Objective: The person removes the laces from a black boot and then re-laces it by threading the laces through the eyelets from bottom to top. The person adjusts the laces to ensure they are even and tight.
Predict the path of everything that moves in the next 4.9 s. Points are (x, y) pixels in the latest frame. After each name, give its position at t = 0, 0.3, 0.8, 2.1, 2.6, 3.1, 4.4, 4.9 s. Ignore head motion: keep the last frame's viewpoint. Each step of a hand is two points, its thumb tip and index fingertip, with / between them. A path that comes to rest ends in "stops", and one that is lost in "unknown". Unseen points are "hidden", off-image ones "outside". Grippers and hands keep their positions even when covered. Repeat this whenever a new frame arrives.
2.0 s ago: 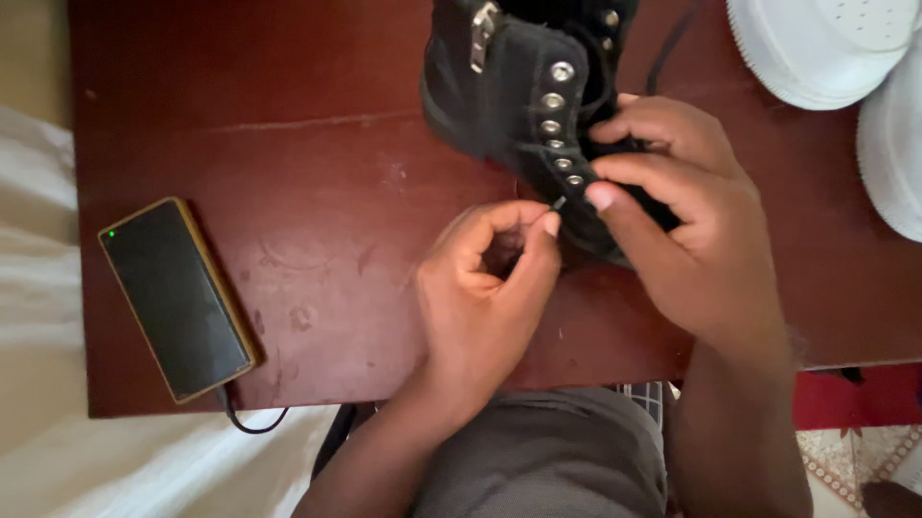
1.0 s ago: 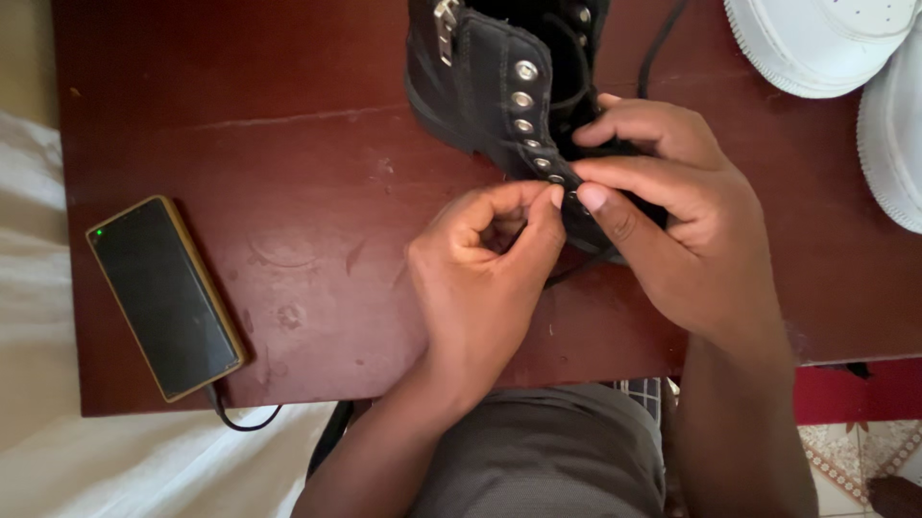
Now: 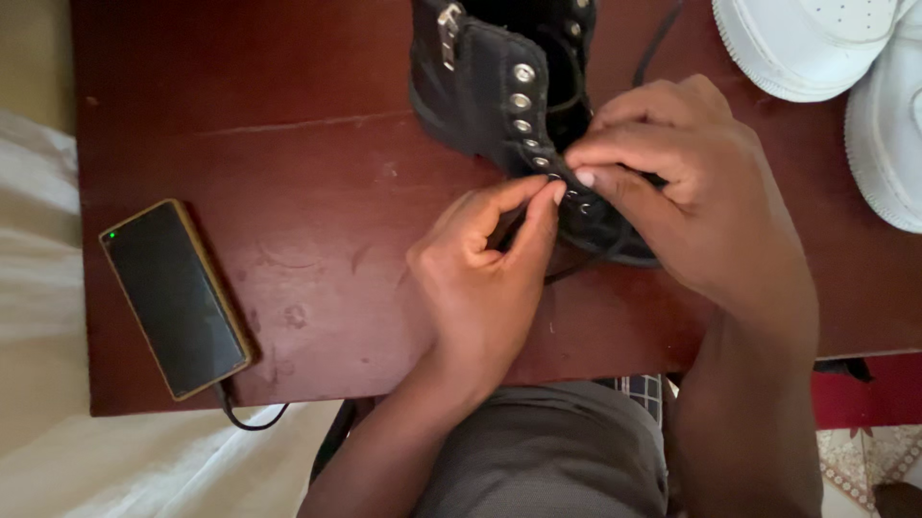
black shoelace: (594, 223) (594, 223) (598, 212) (612, 205) (620, 204) (620, 157) (587, 176) (616, 154)
left hand: (551, 192)/(541, 172) (553, 192)/(542, 173) (535, 151)/(520, 165) (506, 164)/(562, 109) (511, 174)/(568, 131) (515, 188)/(555, 156) (507, 194)/(553, 159) (504, 193)/(551, 157)
right hand: (582, 173)/(577, 155) (579, 172)/(567, 153) (585, 159)/(586, 147) (600, 163)/(604, 145) (597, 162)/(599, 126) (673, 109)/(677, 113) (593, 156)/(586, 143) (669, 110)/(664, 115)

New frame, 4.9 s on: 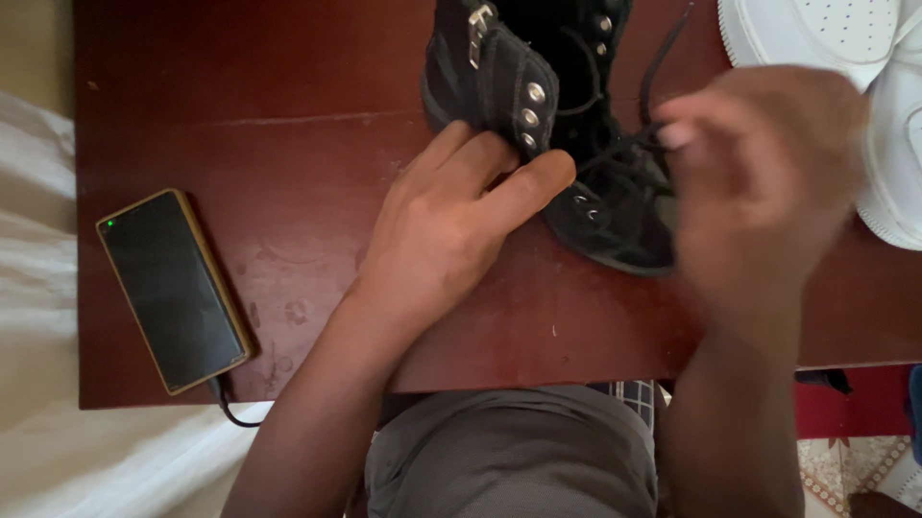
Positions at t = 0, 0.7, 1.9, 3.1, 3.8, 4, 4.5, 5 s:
black shoelace: (622, 161) (610, 154) (598, 167) (610, 158) (601, 180) (597, 174) (577, 177) (573, 177)
left hand: (513, 195)/(562, 161) (512, 194)/(562, 163) (522, 197)/(563, 166) (567, 191)/(561, 166) (544, 194)/(571, 161) (538, 204)/(572, 167) (510, 193)/(535, 161) (507, 193)/(527, 168)
right hand: (676, 120)/(671, 125) (672, 138)/(651, 135) (598, 157)/(603, 143) (654, 129)/(645, 121) (601, 136)/(588, 88) (590, 105)/(600, 86) (597, 198)/(609, 148) (609, 143)/(607, 139)

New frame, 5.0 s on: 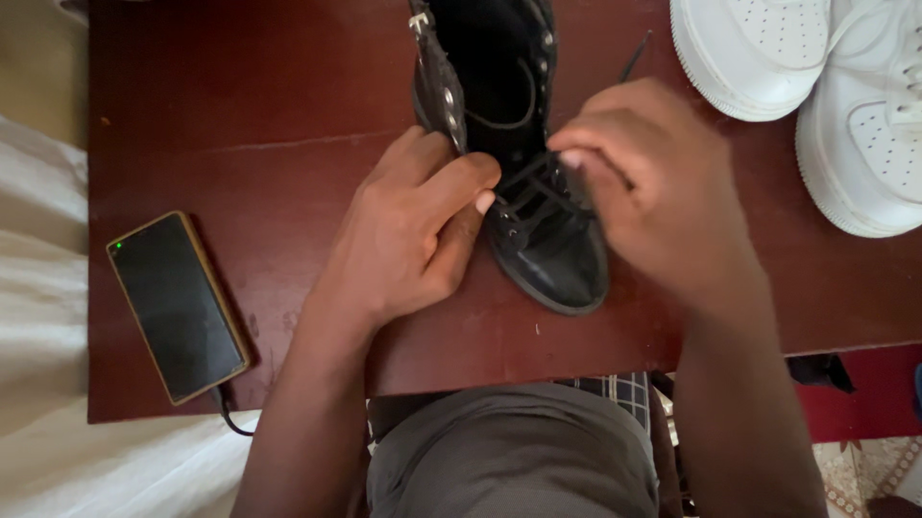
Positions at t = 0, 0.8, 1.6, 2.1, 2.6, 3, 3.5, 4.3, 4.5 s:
black shoelace: (540, 180) (522, 196) (544, 180) (527, 187) (549, 176) (560, 177) (556, 181) (529, 176) (532, 176)
left hand: (480, 197)/(493, 172) (481, 191)/(503, 158) (482, 192)/(504, 163) (488, 191)/(507, 159) (489, 192)/(503, 170) (481, 194)/(503, 172) (455, 189)/(467, 153) (454, 201)/(464, 187) (459, 202)/(470, 189)
right hand: (570, 147)/(566, 143) (534, 196)/(539, 181) (576, 189)/(559, 175) (539, 213)/(548, 196) (576, 160)/(585, 130) (613, 142)/(618, 115) (645, 170)/(662, 150) (555, 215)/(571, 187) (566, 194)/(585, 158)

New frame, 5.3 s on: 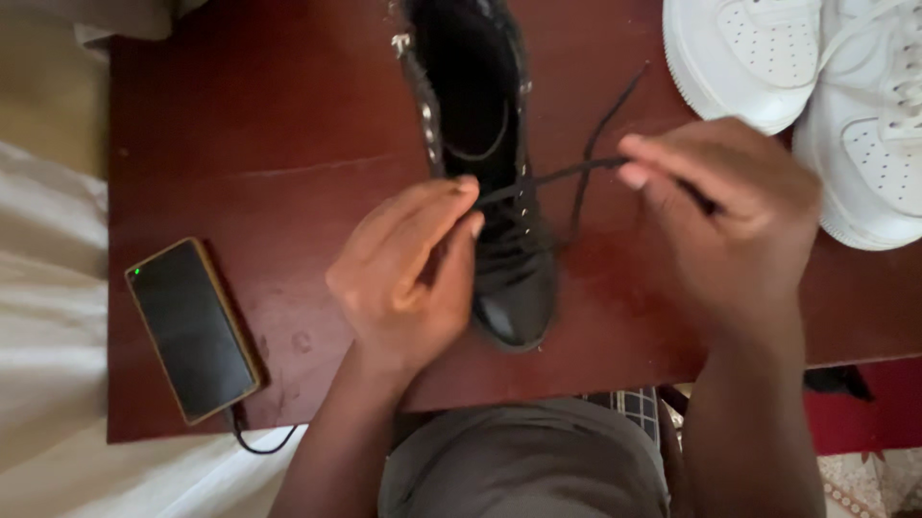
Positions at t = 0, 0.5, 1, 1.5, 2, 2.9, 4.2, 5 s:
black ankle boot: (484, 173) (484, 173) (484, 173) (484, 173) (486, 164) (478, 155) (463, 177) (462, 172)
black shoelace: (526, 187) (543, 200) (541, 223) (547, 223) (583, 252) (556, 224) (514, 241) (490, 220)
left hand: (479, 214)/(473, 187) (480, 234)/(474, 198) (531, 243)/(521, 208) (519, 263)/(512, 235) (509, 188)/(517, 168) (534, 170)/(518, 147) (494, 200)/(499, 187) (449, 180)/(449, 176)
right hand: (621, 165)/(628, 147) (652, 167)/(641, 144) (557, 233)/(562, 205) (610, 166)/(625, 141) (618, 171)/(622, 146) (564, 181)/(573, 163) (519, 208)/(529, 194) (560, 188)/(510, 165)

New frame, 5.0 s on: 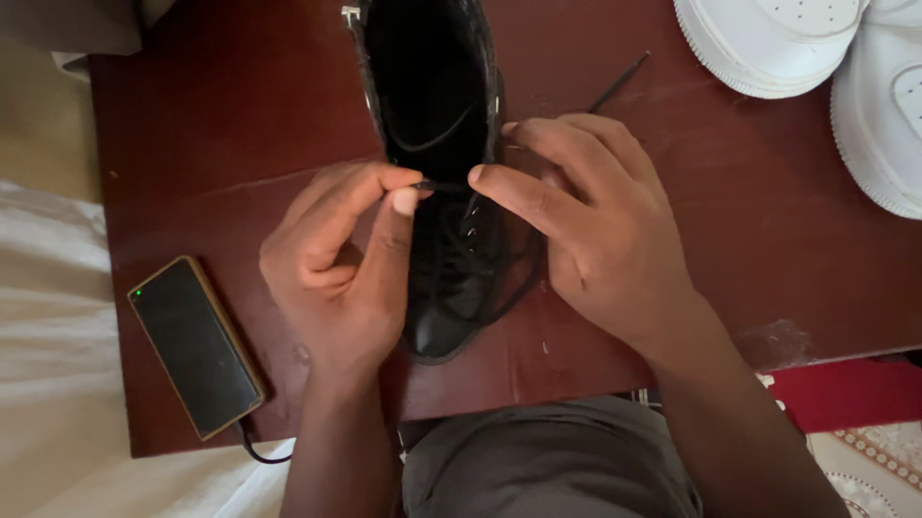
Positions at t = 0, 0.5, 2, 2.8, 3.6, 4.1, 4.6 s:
black shoelace: (464, 223) (431, 215) (442, 224) (447, 219) (425, 202) (426, 209) (444, 209)
left hand: (414, 184)/(414, 181) (281, 184)/(293, 177) (374, 194)/(362, 186) (426, 208)/(404, 207) (318, 183)/(336, 183) (409, 203)/(354, 186) (426, 193)/(416, 182)
right hand: (541, 178)/(479, 161) (553, 176)/(488, 167) (540, 183)/(486, 166) (546, 192)/(498, 170) stops

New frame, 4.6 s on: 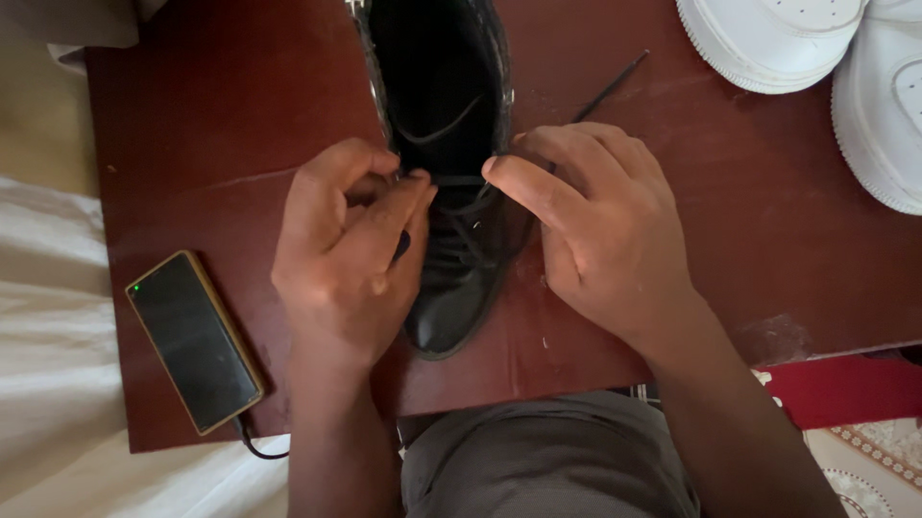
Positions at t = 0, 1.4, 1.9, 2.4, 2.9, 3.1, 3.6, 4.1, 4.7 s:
black ankle boot: (447, 170) (480, 173) (480, 164) (480, 164) (494, 160) (482, 157) (488, 163) stops
black shoelace: (449, 201) (487, 218) (515, 233) (603, 226) (603, 145) (575, 159) (559, 235) (560, 243) (560, 220)
left hand: (431, 185)/(422, 172) (446, 222)/(422, 202) (508, 268)/(486, 238) (526, 266)/(513, 248) (566, 290)/(586, 250) (561, 287)/(580, 248) (530, 269)/(531, 265) (593, 326)/(514, 302) (540, 291)/(526, 277)
right hand: (548, 189)/(501, 166) (564, 169)/(520, 144) (518, 219)/(520, 200) (719, 156)/(686, 152) (766, 69)/(740, 62) (671, 131)/(654, 100) (571, 271)/(571, 236) (607, 279)/(586, 272) (623, 229)/(615, 235)

